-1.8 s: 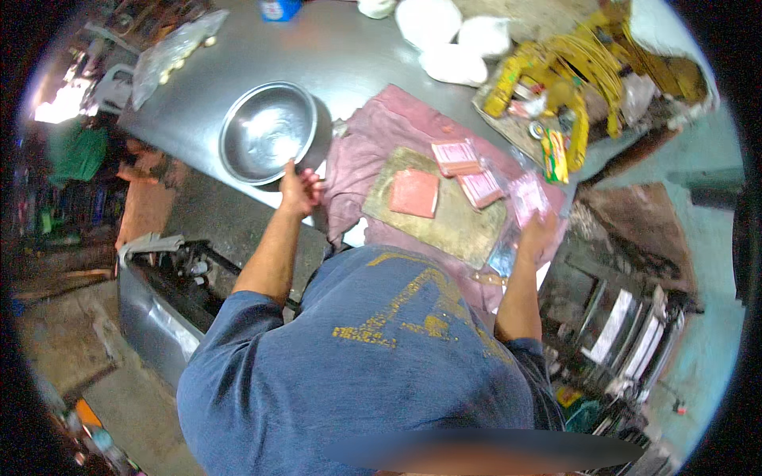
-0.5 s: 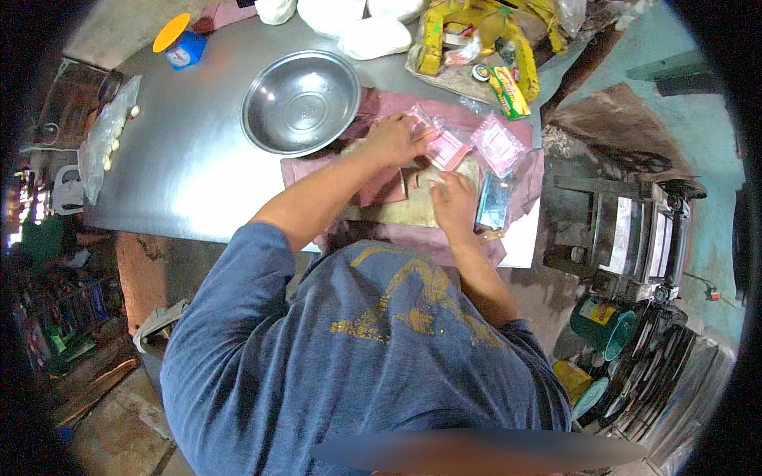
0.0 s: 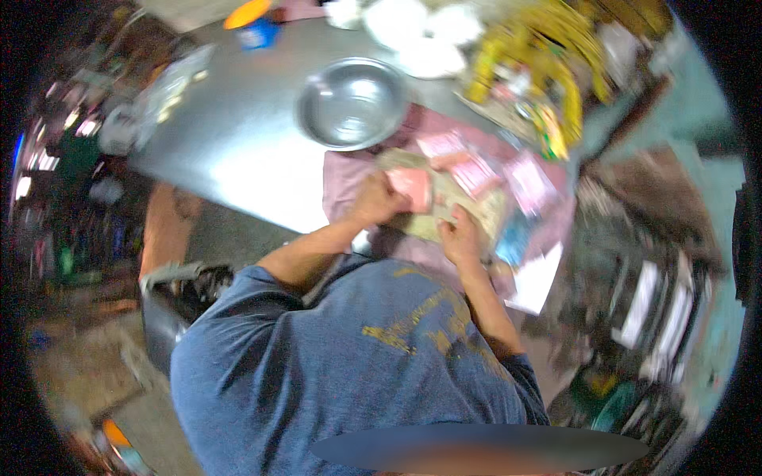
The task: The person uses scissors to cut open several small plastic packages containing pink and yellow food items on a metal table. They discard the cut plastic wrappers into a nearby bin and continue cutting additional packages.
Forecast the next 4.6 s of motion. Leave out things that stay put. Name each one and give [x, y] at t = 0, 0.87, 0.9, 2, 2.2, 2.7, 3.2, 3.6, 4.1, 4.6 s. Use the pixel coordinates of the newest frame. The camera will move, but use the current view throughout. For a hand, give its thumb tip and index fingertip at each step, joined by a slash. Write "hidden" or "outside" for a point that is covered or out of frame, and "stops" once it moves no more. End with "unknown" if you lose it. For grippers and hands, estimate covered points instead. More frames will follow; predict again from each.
unwrapped stack of pink ham slices: [410, 189] [452, 209] stops
plastic pack of pink ham: [443, 149] [451, 157] [452, 158] [420, 151] [417, 152] [407, 152] [385, 159] [398, 164] [379, 168] [403, 178]
left hand: [410, 197]/[399, 175] [460, 157]/[469, 144] [459, 159]/[469, 147] [444, 163]/[438, 152] [441, 159]/[442, 151] [420, 164]/[438, 151] [409, 156]/[407, 150] [412, 144]/[408, 137] [354, 166]/[359, 176] [389, 196]/[383, 203]
right hand: [444, 222]/[456, 211] [489, 226]/[493, 219] [489, 227]/[494, 221] [509, 245]/[515, 247] [523, 254]/[523, 253] [516, 266]/[513, 263] [529, 256]/[524, 263] [551, 233]/[556, 225] [544, 257]/[551, 253] [514, 264]/[530, 261]

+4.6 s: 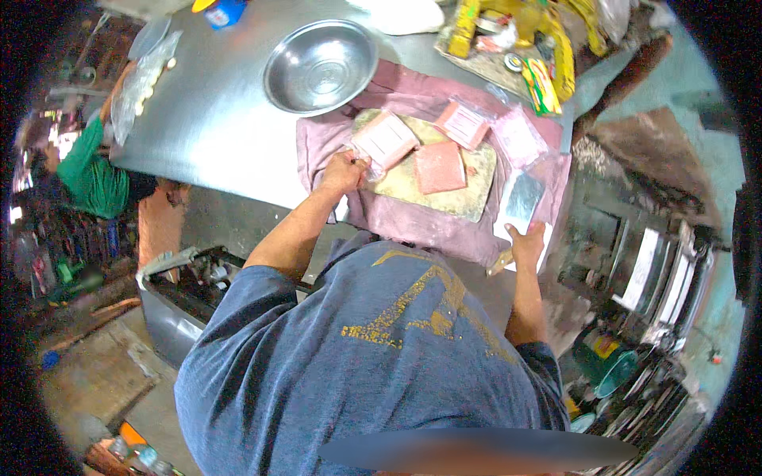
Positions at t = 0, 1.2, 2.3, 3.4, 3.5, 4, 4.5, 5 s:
plastic pack of pink ham: [385, 140] [389, 138] [384, 144] [404, 145] [406, 145] [387, 148] [389, 157] [396, 124]
cleaver with wooden handle: [520, 205] [357, 146] [509, 175] [510, 184] stops
left hand: [371, 161]/[365, 168] [375, 148]/[370, 155] [359, 148]/[358, 150] [404, 129]/[407, 136] [403, 133]/[407, 140] [388, 125]/[387, 128] [390, 133]/[391, 126] [375, 100]/[377, 94]
right hand: [509, 226]/[526, 223] [387, 183]/[373, 141] [499, 198]/[511, 179] [422, 142]/[429, 140] [426, 142]/[432, 141] [402, 141]/[412, 139] [405, 141]/[410, 137] [465, 177]/[475, 167]

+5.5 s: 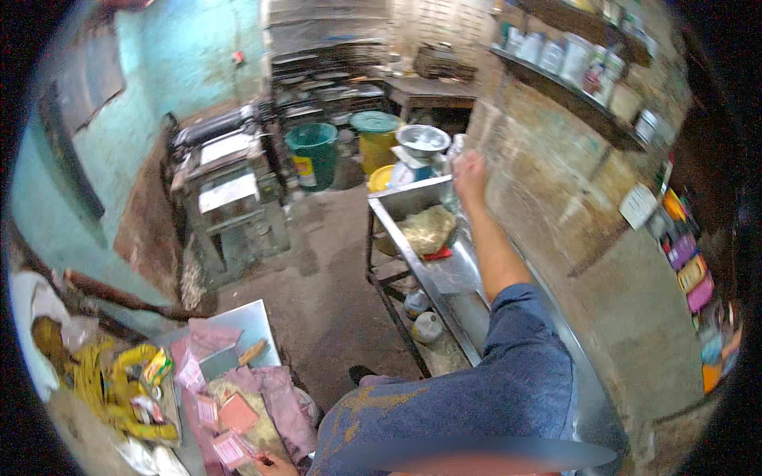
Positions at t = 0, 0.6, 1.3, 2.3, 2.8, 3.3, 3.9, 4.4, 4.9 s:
blue-handled scissors: hidden hidden [359, 142] [270, 473] outside stops
left hand: [257, 445]/[252, 451] [290, 360]/[288, 360] [320, 349]/[283, 355] [266, 471]/[263, 475] outside outside outside outside outside
right hand: [459, 164]/[465, 157] [576, 64]/[583, 67] [372, 157]/[360, 139] [300, 424]/[294, 421] [297, 428]/[296, 422] [295, 417]/[294, 412] [291, 410]/[296, 404] [289, 420]/[292, 413] [293, 418]/[292, 411]

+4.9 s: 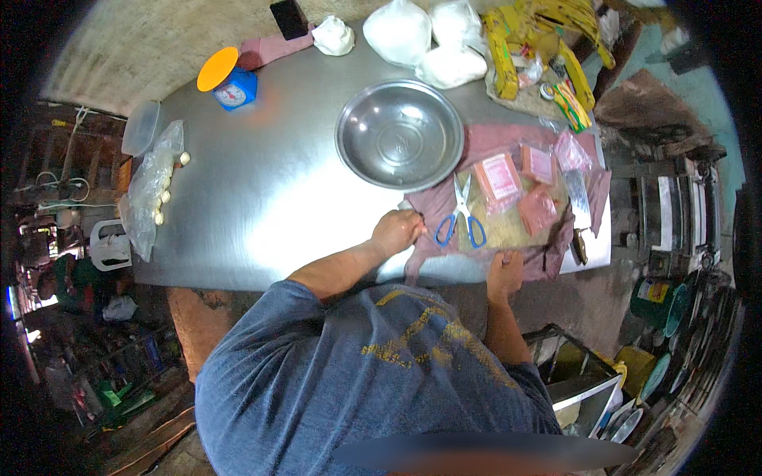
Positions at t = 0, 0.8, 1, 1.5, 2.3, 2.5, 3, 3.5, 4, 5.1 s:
left hand: [423, 231]/[418, 226] [305, 20]/[272, 19] [301, 18]/[275, 17] [298, 15]/[278, 15] [291, 33]/[279, 33] [280, 30]/[272, 34] [286, 21]/[287, 27] [289, 28]/[289, 28] [294, 25]/[291, 25] [288, 29]/[281, 31]
right hand: [501, 253]/[507, 253] [516, 282]/[530, 285] [517, 287]/[532, 289] [515, 280]/[530, 283] [516, 276]/[532, 279] [519, 281]/[533, 282] [522, 290]/[535, 287] [523, 284]/[534, 285] stops

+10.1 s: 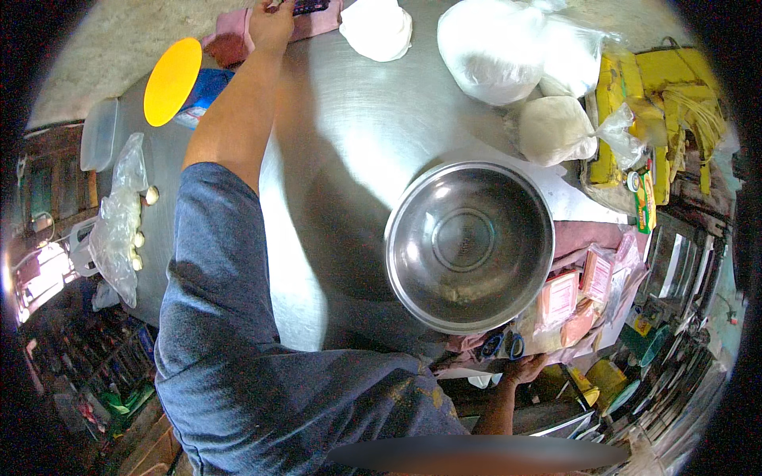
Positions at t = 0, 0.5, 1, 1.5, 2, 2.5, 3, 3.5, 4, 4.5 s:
blue-handled scissors: [501, 340] [501, 340] [501, 340] [501, 340] [501, 340] [501, 340] [501, 340] [501, 340] [511, 325] [539, 375]
left hand: [286, 2]/[265, 1] outside outside outside [328, 9]/[273, 1] [320, 36]/[276, 25] [312, 92]/[282, 74] [337, 242]/[312, 215] [506, 313]/[488, 284] [531, 349]/[526, 336]
right hand: [535, 353]/[543, 349] [535, 356]/[545, 352] [531, 353]/[542, 349] [534, 352]/[545, 352] [532, 348]/[542, 353] [535, 352]/[542, 348] [533, 344]/[535, 342] [525, 333]/[531, 331] [517, 346]/[523, 335] [529, 365]/[522, 352]

